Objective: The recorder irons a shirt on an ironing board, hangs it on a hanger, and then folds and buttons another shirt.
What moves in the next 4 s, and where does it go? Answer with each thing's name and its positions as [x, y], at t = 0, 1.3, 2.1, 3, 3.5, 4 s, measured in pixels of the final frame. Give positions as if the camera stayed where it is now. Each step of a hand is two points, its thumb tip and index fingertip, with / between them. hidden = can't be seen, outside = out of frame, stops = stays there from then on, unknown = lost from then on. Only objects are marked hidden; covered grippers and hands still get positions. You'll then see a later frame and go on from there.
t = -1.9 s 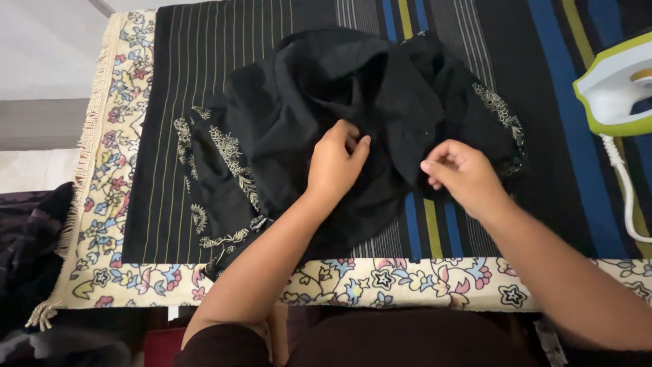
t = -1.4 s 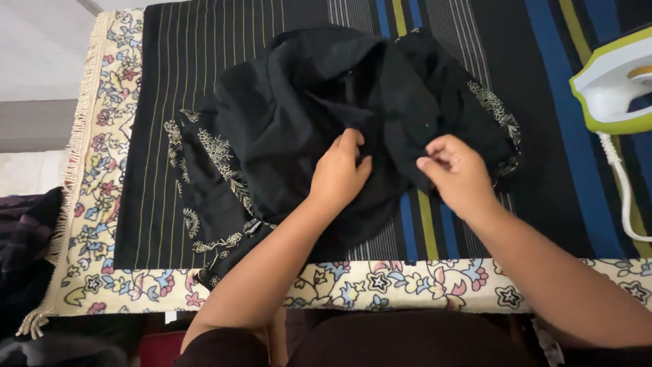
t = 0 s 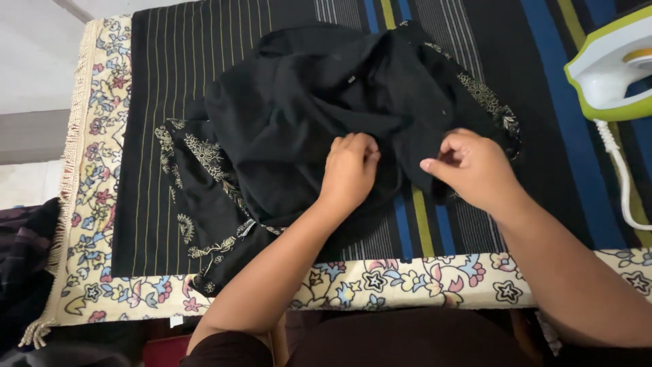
left hand: [374, 156]/[371, 152] [384, 165]/[380, 161] [382, 164]/[379, 162] [384, 165]/[379, 160] [383, 167]/[387, 154] [380, 161]/[391, 154]
right hand: [426, 163]/[439, 159] [393, 163]/[398, 155] [392, 161]/[395, 155] [396, 166]/[397, 160] [395, 167]/[403, 152] [397, 163]/[406, 154]

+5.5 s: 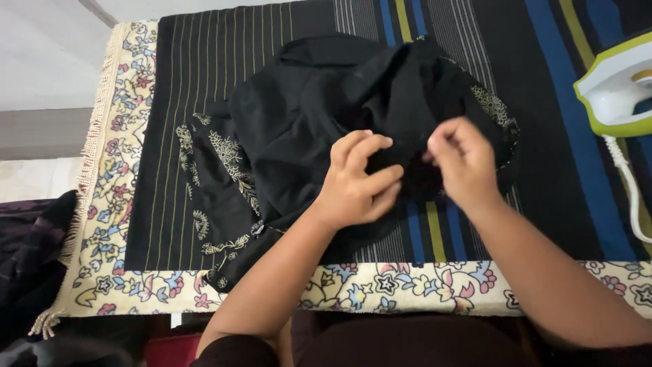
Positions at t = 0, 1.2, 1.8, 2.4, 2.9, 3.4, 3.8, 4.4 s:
black shirt with cream pattern: [338, 145] [306, 155] [299, 157] [304, 158] [316, 154] [316, 152] [312, 159] [321, 162]
left hand: [390, 177]/[394, 166] [328, 131]/[306, 106] [320, 117]/[314, 105] [323, 136]/[332, 141] [296, 117]/[301, 100] [307, 84]/[306, 84] [309, 128]/[289, 130] [312, 141]/[307, 150]
right hand: [434, 141]/[430, 140] [410, 177]/[391, 167] [424, 141]/[409, 138] [453, 110]/[438, 107] [441, 99]/[429, 83] [390, 61]/[404, 32] [378, 178]/[384, 161] [428, 162]/[428, 150]

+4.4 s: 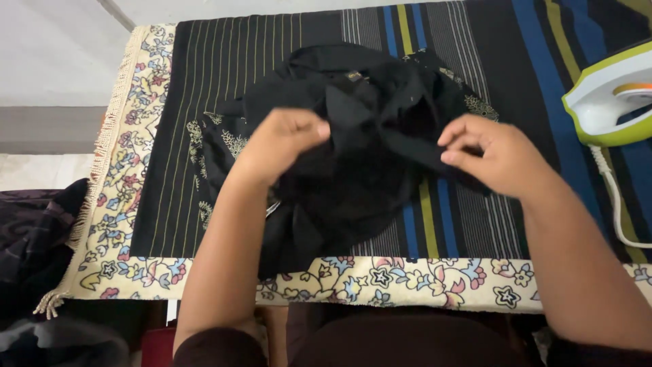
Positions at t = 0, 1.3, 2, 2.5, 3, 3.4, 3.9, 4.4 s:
black shirt with cream pattern: [336, 155] [341, 142] [343, 144] [351, 139] [335, 137] [333, 138] [339, 137] [341, 138]
left hand: [329, 134]/[324, 143] [382, 193]/[383, 178] [398, 176]/[392, 173] [394, 181]/[389, 174] [405, 182]/[400, 176] [407, 182]/[402, 178] [407, 185]/[410, 161] [408, 182]/[407, 173]
right hand: [441, 160]/[442, 149] [429, 190]/[437, 181] [430, 188]/[432, 182] [461, 160]/[460, 157] [414, 180]/[418, 169] [414, 179]/[415, 172] [414, 185]/[416, 175] [417, 179]/[420, 175]

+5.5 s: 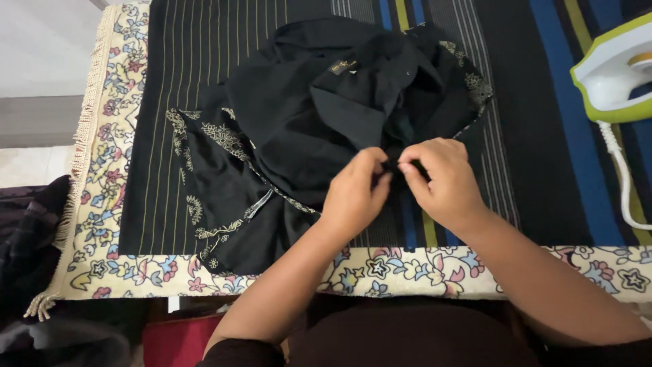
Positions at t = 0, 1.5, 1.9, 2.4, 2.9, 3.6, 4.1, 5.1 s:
black shirt with cream pattern: [321, 135] [303, 92] [324, 142] [335, 138] [338, 140] [343, 132] [349, 131] [352, 130]
left hand: [389, 177]/[382, 158] outside [344, 160]/[324, 154] [345, 165]/[338, 158] [323, 165]/[317, 165] [394, 174]/[382, 181] [400, 175]/[392, 180] [404, 174]/[404, 150]
right hand: [407, 163]/[409, 160] [470, 30]/outside [449, 131]/[447, 103] [424, 153]/[424, 135] [445, 156]/[452, 152] [415, 171]/[420, 170] [412, 177]/[418, 168] [414, 179]/[423, 168]

